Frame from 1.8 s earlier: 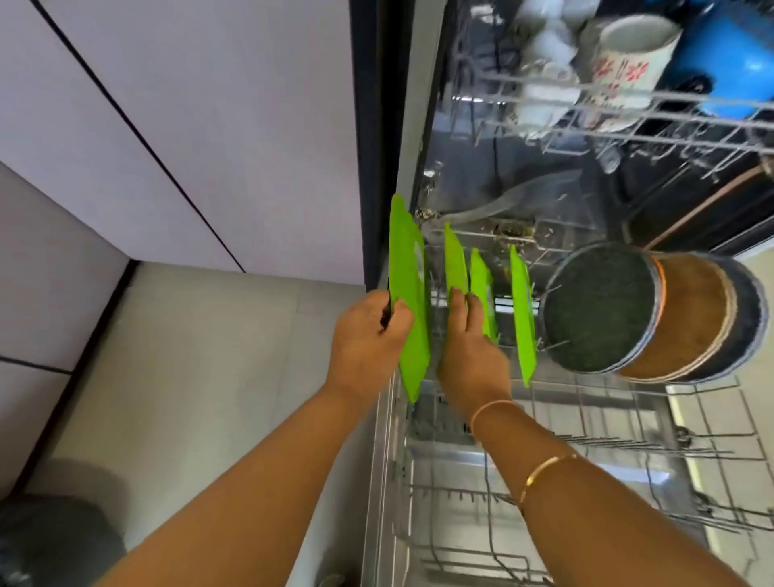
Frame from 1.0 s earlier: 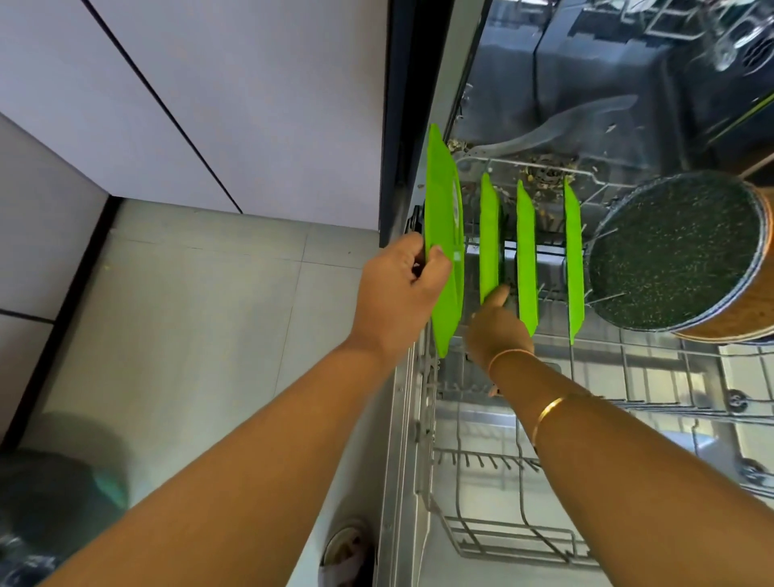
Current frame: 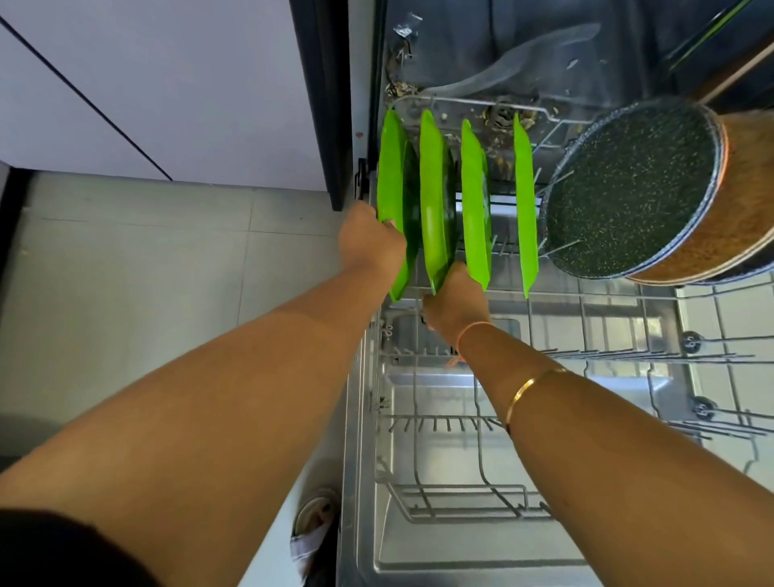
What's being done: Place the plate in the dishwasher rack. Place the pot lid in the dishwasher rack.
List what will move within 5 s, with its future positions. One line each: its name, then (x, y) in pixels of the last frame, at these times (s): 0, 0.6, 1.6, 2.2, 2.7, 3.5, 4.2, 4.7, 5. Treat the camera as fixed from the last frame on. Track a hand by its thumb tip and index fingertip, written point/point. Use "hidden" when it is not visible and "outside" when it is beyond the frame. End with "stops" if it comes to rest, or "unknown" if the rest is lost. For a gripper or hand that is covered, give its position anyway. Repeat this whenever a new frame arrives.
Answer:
green plastic plate: (437, 201) (438, 185) stops
left hand: (387, 218)/(383, 222) (407, 236)/(366, 204) unknown
right hand: (438, 298)/(444, 280) (440, 299)/(459, 244) unknown

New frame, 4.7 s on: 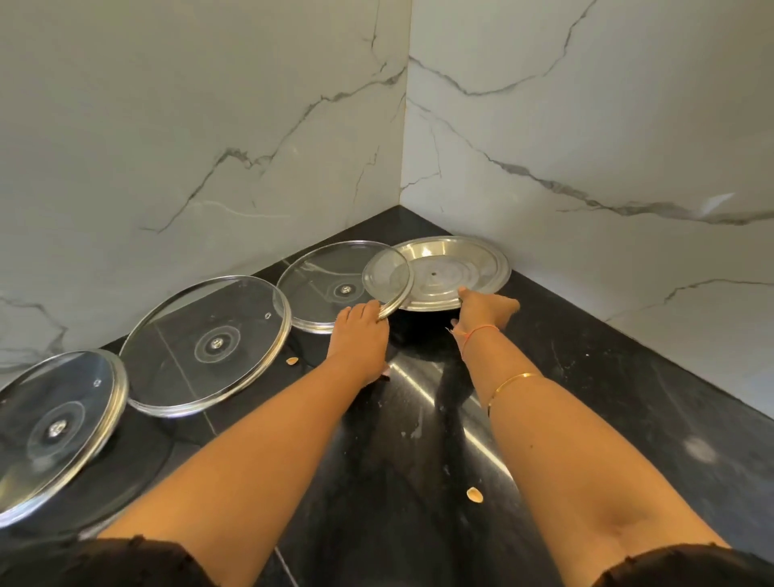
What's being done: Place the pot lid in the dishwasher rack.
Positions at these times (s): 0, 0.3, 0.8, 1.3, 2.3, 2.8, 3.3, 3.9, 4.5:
steel pot lid: (437, 274) (481, 303) (600, 459) hidden hidden hidden hidden hidden hidden
medium glass lid with black knob: (346, 287) (378, 310) (458, 419) outside hidden hidden hidden hidden hidden
left hand: (388, 360)/(382, 321) (411, 341)/(417, 329) (458, 446)/(492, 407) unknown
right hand: (457, 293)/(482, 296) (508, 322)/(526, 312) (690, 555)/(756, 545) unknown

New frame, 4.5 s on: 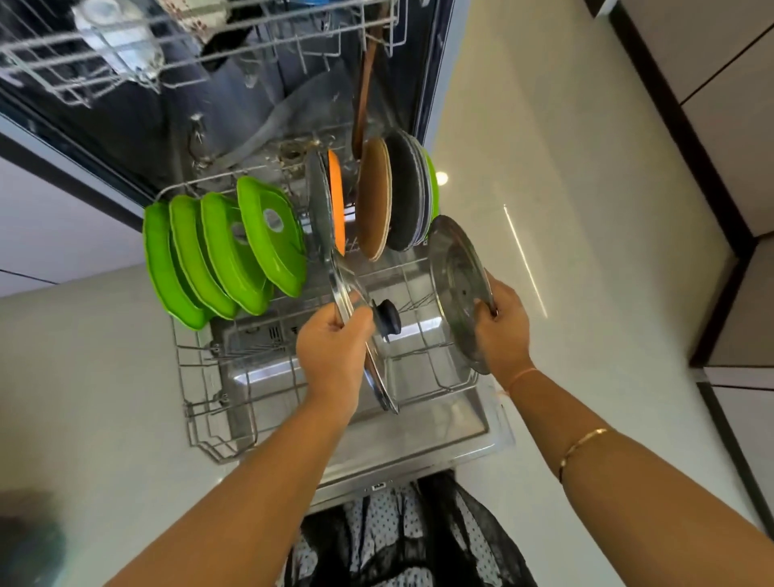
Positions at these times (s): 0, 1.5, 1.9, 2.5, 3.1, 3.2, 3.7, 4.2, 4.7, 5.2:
medium glass lid with black knob: (363, 332) (411, 341) (443, 324) (436, 305) (424, 322) (424, 323) (423, 299) (423, 299) hidden hidden
left hand: (368, 310)/(358, 330) (434, 315)/(426, 335) (491, 356)/(482, 335) (402, 358)/(397, 348) (370, 355)/(368, 346) (368, 353)/(367, 343) (338, 357)/(336, 347) outside unknown
right hand: (480, 300)/(476, 271) (442, 301)/(435, 316) (420, 283)/(435, 299) (449, 290)/(442, 276) (438, 321)/(444, 309) (432, 323)/(444, 310) (390, 334)/(402, 283) outside unknown

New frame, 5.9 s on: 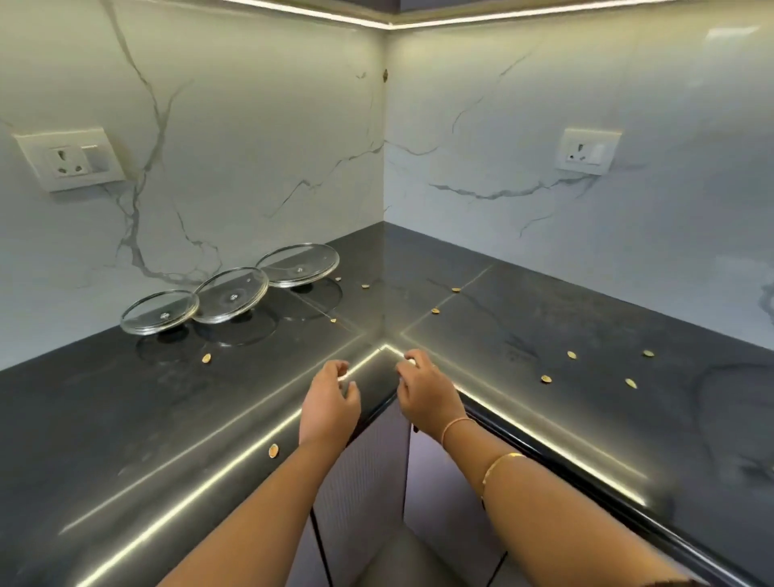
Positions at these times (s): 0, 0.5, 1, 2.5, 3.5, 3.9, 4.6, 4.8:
large glass lid with black knob: (298, 265) (298, 265) (298, 265) (365, 297) (603, 474) outside hidden hidden
smaller glass lid with black knob: (229, 295) (229, 295) (229, 295) (281, 292) (353, 488) outside hidden hidden
left hand: (350, 380)/(344, 362) (325, 305)/(320, 295) (286, 282)/(281, 269) (289, 291)/(290, 278) (354, 486)/(366, 457) outside unknown
right hand: (405, 377)/(401, 377) (368, 305)/(362, 302) (320, 276)/(334, 277) (390, 294)/(387, 287) (670, 503)/(663, 476) outside unknown

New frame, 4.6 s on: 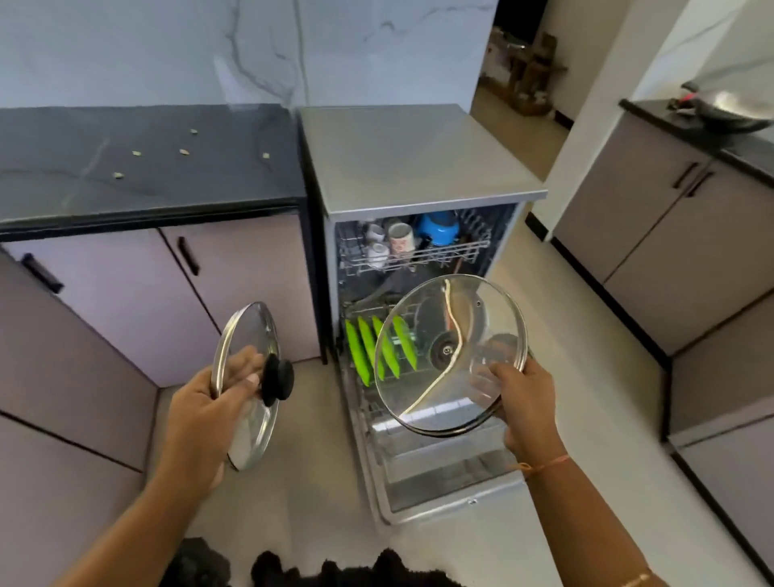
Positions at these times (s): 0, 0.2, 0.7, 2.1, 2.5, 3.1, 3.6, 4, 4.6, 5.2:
large glass lid with black knob: (450, 353) (526, 368) (541, 362) (483, 360) (481, 365) (467, 367) (477, 368) (476, 368) (474, 370) (471, 385)
smaller glass lid with black knob: (248, 384) (380, 394) (470, 361) (459, 355) (462, 356) (455, 356) (458, 353) (460, 355) stops
left hand: (255, 380)/(261, 357) (372, 388)/(375, 363) (461, 365)/(468, 353) (461, 367)/(461, 357) (464, 369)/(465, 357) (458, 369)/(459, 359) (461, 366)/(463, 355) (463, 369)/(465, 358) stops
right hand: (491, 368)/(483, 348) (564, 382)/(554, 360) (559, 372)/(556, 364) (494, 358)/(490, 340) (491, 364)/(489, 347) (483, 383)/(476, 365) (492, 383)/(488, 364) (489, 378)/(485, 367) (481, 369)/(482, 369) (480, 393)/(479, 381)

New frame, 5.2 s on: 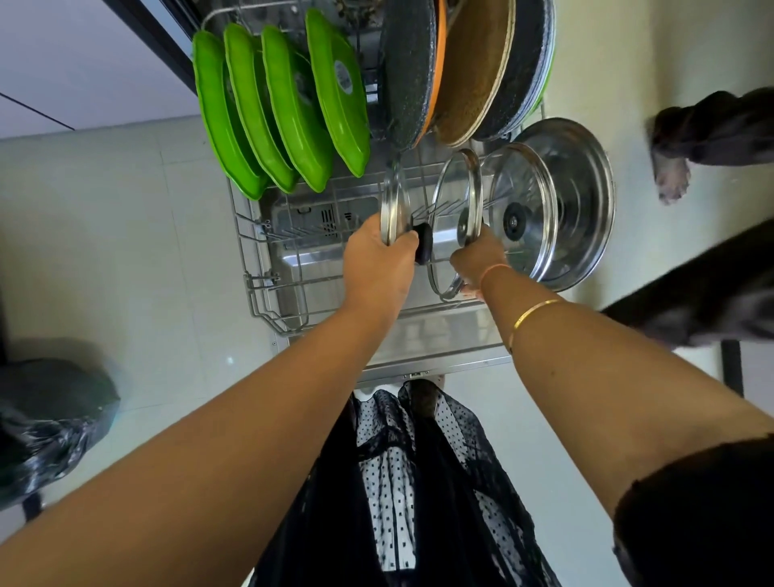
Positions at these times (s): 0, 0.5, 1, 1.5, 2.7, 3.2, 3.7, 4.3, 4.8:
large glass lid with black knob: (456, 224) (454, 223) (467, 198) (467, 198) (467, 198) (467, 198) (467, 198) hidden hidden
smaller glass lid with black knob: (394, 220) (377, 244) (372, 235) (433, 224) (417, 247) (414, 236) hidden hidden hidden
left hand: (409, 234)/(418, 220) (388, 242)/(393, 219) (379, 228)/(375, 202) (451, 278)/(444, 259) (347, 279)/(339, 267) (348, 271)/(342, 260) (128, 312)/(146, 286) unknown
right hand: (459, 258)/(469, 226) (438, 260)/(473, 230) (426, 239)/(418, 250) (445, 208)/(448, 216) (433, 241)/(444, 208) (427, 231)/(446, 184) (381, 262)/(335, 174) unknown

